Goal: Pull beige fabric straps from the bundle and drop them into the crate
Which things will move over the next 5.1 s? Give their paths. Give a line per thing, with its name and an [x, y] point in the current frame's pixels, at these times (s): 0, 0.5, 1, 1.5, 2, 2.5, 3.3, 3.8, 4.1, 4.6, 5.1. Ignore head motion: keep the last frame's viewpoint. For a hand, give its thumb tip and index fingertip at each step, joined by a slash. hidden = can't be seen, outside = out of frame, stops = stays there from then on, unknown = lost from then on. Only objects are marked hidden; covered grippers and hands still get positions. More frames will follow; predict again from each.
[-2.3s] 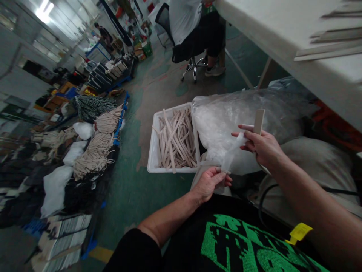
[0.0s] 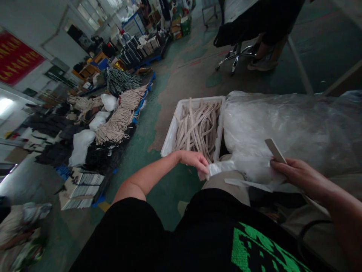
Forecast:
beige fabric strap: [279, 156] [255, 162] [239, 170] [238, 169] [241, 167] [228, 161] [236, 164] [243, 166] [245, 168] [239, 165] [208, 131]
clear plastic sleeve: [218, 168] [174, 136] [203, 150] [216, 155] [213, 155] [209, 147] [211, 151] [212, 149] [212, 151] [224, 156] [209, 126]
left hand: [210, 175]/[207, 174] [182, 136]/[185, 136] [211, 147]/[214, 150] [225, 150]/[226, 156] [226, 156]/[226, 160] [224, 158]/[228, 159] [224, 155]/[227, 155] [223, 152]/[224, 154] [224, 154]/[224, 156] [230, 158]/[230, 160] [211, 116]/[213, 116]
right hand: [263, 163]/[266, 167] [249, 163]/[248, 179] [235, 172]/[238, 187] [235, 172]/[237, 187] [245, 175]/[248, 183] [244, 175]/[247, 181] [247, 170]/[242, 155] [246, 169]/[240, 156] [249, 169]/[243, 157] [249, 168]/[241, 160] [262, 155]/[257, 151]

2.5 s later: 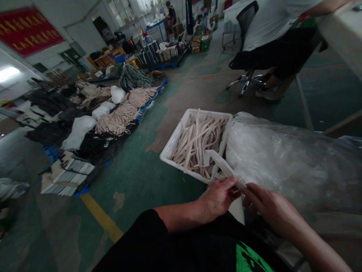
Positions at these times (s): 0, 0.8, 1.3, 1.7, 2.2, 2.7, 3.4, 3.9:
beige fabric strap: [234, 178] [242, 182] [248, 185] [250, 187] [243, 184] [217, 144] [272, 202] [264, 171]
clear plastic sleeve: [217, 159] [220, 163] [220, 162] [220, 164] [230, 172] [218, 139] [278, 200] [284, 184]
left hand: [231, 173]/[233, 176] [233, 170]/[234, 172] [231, 167]/[230, 169] [232, 169]/[230, 171] [237, 175]/[235, 177] [222, 131]/[224, 130] unknown
right hand: [247, 194]/[248, 201] [253, 190]/[248, 174] [252, 188]/[245, 175] [255, 189]/[248, 176] [253, 189]/[245, 179] [266, 179]/[260, 174] [307, 168]/[297, 162] [356, 173]/[332, 170]

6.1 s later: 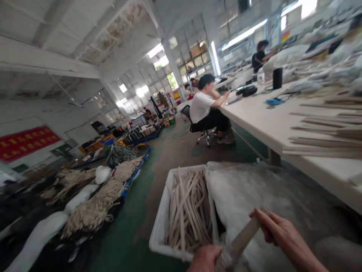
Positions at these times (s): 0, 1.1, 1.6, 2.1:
beige fabric strap: [241, 241] [146, 167] hidden hidden
clear plastic sleeve: [241, 241] [144, 167] hidden hidden
left hand: outside [159, 171]/[160, 169] [219, 252]/[223, 245] [224, 264]/[222, 254]
right hand: [253, 210]/[250, 222] [248, 216]/[245, 212] [247, 221]/[243, 219] [247, 222]/[243, 219]

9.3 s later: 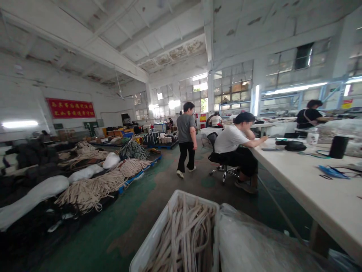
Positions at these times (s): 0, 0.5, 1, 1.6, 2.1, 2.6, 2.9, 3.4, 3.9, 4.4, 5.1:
clear plastic sleeve: hidden hidden outside outside outside outside outside [198, 269] outside outside outside

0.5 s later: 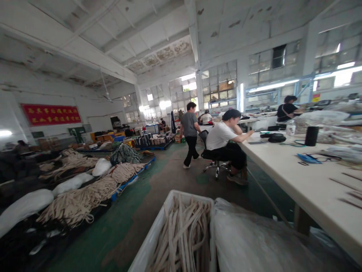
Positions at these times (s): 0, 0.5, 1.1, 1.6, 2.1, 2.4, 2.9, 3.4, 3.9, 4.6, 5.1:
clear plastic sleeve: hidden outside outside outside outside outside [193, 270] outside outside outside outside

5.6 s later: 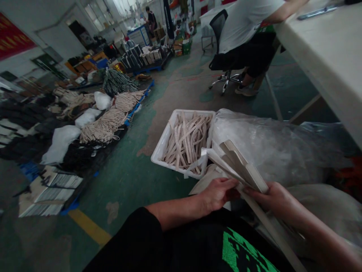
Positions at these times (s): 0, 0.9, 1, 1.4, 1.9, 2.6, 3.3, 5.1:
bundle of beige straps: [246, 172] [245, 171] [249, 180] [249, 182] [253, 180] [252, 177] [269, 193] [317, 176]
clear plastic sleeve: [206, 153] [207, 158] [209, 159] [210, 163] [209, 160] [217, 160] [214, 171] [253, 186]
beige fabric strap: [246, 196] [240, 187] [237, 186] [237, 188] [241, 187] [243, 186] [231, 185] [264, 186]
left hand: [236, 178]/[233, 181] [233, 173]/[231, 177] [226, 168]/[224, 172] [226, 170]/[223, 174] [226, 170]/[224, 172] [238, 177]/[236, 181] [181, 140]/[186, 138] [223, 198]/[217, 190]
right hand: [242, 191]/[252, 200] [242, 190]/[254, 198] [245, 196]/[257, 205] [246, 197]/[257, 207] [248, 197]/[265, 207] [248, 193]/[259, 203] [261, 218]/[275, 225] [280, 188]/[272, 185]

